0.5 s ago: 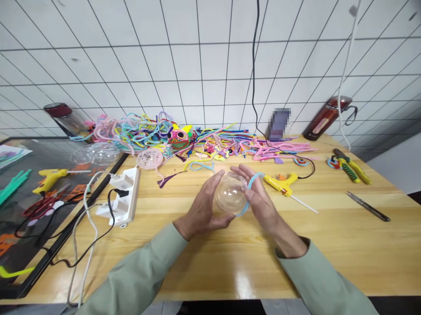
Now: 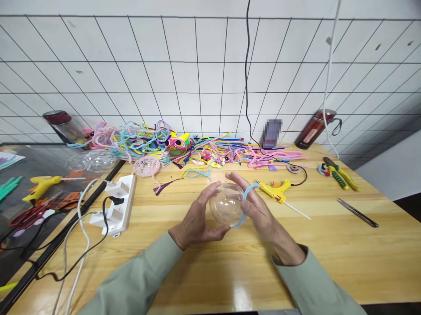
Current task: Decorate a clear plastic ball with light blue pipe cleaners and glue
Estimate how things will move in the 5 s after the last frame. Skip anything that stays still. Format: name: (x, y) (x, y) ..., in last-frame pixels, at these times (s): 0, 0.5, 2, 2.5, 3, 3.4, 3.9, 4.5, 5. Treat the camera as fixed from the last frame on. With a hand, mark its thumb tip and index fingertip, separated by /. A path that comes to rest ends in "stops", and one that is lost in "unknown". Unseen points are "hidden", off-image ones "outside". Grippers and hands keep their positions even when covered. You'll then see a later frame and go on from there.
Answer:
clear plastic ball: (228, 205) (228, 206) (228, 196) stops
light blue pipe cleaner: (245, 198) (246, 203) (236, 202) stops
left hand: (230, 229)/(218, 188) (229, 226)/(217, 193) (227, 214)/(219, 180) (226, 212)/(218, 180) (227, 213)/(219, 180) (226, 212)/(219, 180) (226, 212)/(217, 179) (229, 217)/(222, 182) (226, 212)/(222, 181)
right hand: (240, 201)/(231, 174) (241, 209)/(232, 175) (237, 181)/(226, 183) stops

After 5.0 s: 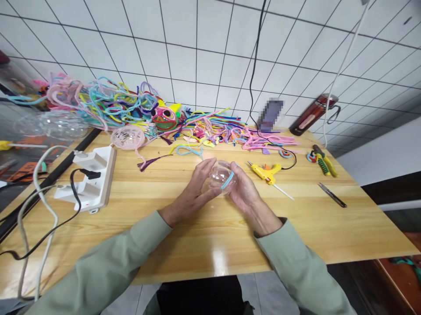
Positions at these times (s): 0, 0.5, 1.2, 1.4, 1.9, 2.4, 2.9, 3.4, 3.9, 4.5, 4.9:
clear plastic ball: (221, 177) (221, 177) (218, 176) (220, 176) (221, 177) (218, 179) (214, 184) stops
light blue pipe cleaner: (228, 180) (229, 180) (226, 179) (228, 178) (227, 178) (225, 178) (228, 169) stops
left hand: (219, 190)/(217, 158) (220, 190)/(219, 160) (216, 185)/(217, 162) (216, 186)/(219, 162) (217, 190)/(219, 161) (216, 184)/(215, 162) (218, 186)/(217, 167) (219, 185)/(219, 168) (221, 187)/(221, 170) (219, 185)/(217, 169) (221, 193)/(222, 172)
right hand: (231, 161)/(221, 162) (232, 160)/(220, 162) (229, 162)/(220, 164) (230, 160)/(220, 164) (229, 159)/(220, 165) (226, 163)/(219, 166) (225, 166)/(218, 162) (224, 165)/(218, 171) (224, 165)/(220, 171) (226, 164)/(223, 170) (226, 164)/(225, 169)

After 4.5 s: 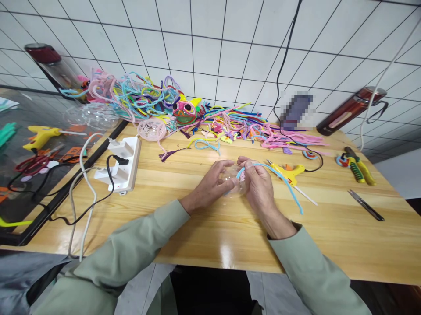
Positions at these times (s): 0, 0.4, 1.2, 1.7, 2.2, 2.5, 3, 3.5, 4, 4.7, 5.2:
light blue pipe cleaner: (253, 164) (251, 164) (249, 169) (250, 168) (251, 168) (251, 168) (250, 172) (249, 171) (244, 175) stops
left hand: (238, 181)/(236, 165) (240, 189)/(242, 168) (241, 196)/(246, 168) (236, 191)/(235, 158) (240, 189)/(232, 155) (241, 190)/(234, 157) (240, 190)/(235, 161) (236, 184)/(234, 159) (236, 178)/(234, 156) (238, 182)/(233, 159) (236, 188)/(235, 159)
right hand: (246, 161)/(242, 167) (247, 160)/(243, 166) (247, 160)/(241, 162) (249, 159)/(247, 160) (249, 160)/(249, 162) (248, 161)/(248, 162) (245, 164)/(245, 165) (245, 163)/(244, 167) stops

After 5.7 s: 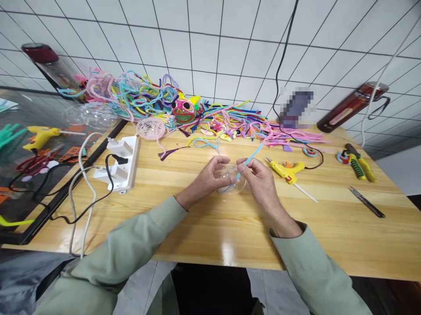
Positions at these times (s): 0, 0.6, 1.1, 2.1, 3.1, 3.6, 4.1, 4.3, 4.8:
left hand: (238, 180)/(230, 162) (236, 183)/(234, 163) (238, 180)/(232, 164) (239, 184)/(240, 174) (233, 178)/(241, 175) (234, 184)/(244, 174) (231, 185)/(241, 169) (232, 185)/(242, 169) (236, 187)/(248, 172)
right hand: (238, 163)/(240, 171) (241, 162)/(237, 162) (238, 164)/(236, 163) (237, 163)/(242, 172) (238, 161)/(242, 171) (239, 159)/(244, 171) (242, 167)/(243, 166) (240, 173)/(242, 168) (240, 174)/(242, 169)

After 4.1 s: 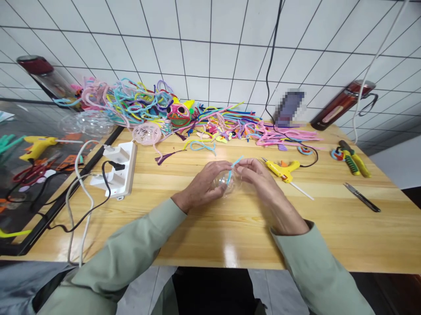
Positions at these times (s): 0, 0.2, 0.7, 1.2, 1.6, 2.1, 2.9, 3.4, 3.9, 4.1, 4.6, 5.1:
light blue pipe cleaner: (231, 172) (232, 174) (234, 178) (233, 179) (233, 181) (232, 175) (228, 171) (233, 171) (231, 171) (231, 171) (237, 176) (239, 174)
left hand: (227, 186)/(235, 170) (228, 186)/(236, 170) (231, 188)/(242, 173) (230, 187)/(240, 172) (231, 187)/(240, 173) (229, 184)/(238, 170) (226, 177)/(233, 164) (229, 189)/(238, 165) (229, 184)/(237, 166) (229, 186)/(236, 168) (229, 196)/(243, 180) (237, 198)/(237, 167)
right hand: (236, 168)/(238, 167) (235, 174)/(237, 169) (235, 175)/(237, 170) (233, 175)/(236, 169) (233, 174)/(236, 169) (234, 173)/(233, 167) (222, 187)/(227, 166) (229, 180)/(230, 167) (228, 177)/(229, 168) (227, 178)/(230, 168) (234, 165)/(238, 169) (234, 166)/(240, 171)

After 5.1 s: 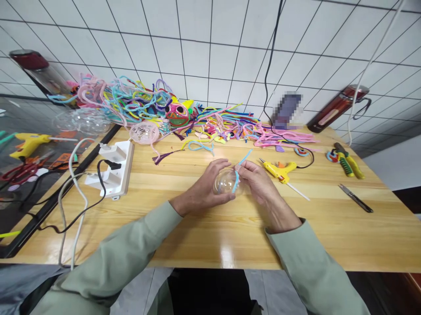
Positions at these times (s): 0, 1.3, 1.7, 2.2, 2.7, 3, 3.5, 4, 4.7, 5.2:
left hand: (234, 199)/(235, 168) (230, 184)/(234, 170) (234, 184)/(231, 170) (232, 189)/(234, 170) (232, 195)/(234, 169) (233, 191)/(235, 170) (235, 194)/(234, 172) (235, 196)/(236, 176) (231, 183)/(230, 162) (233, 185)/(230, 166)

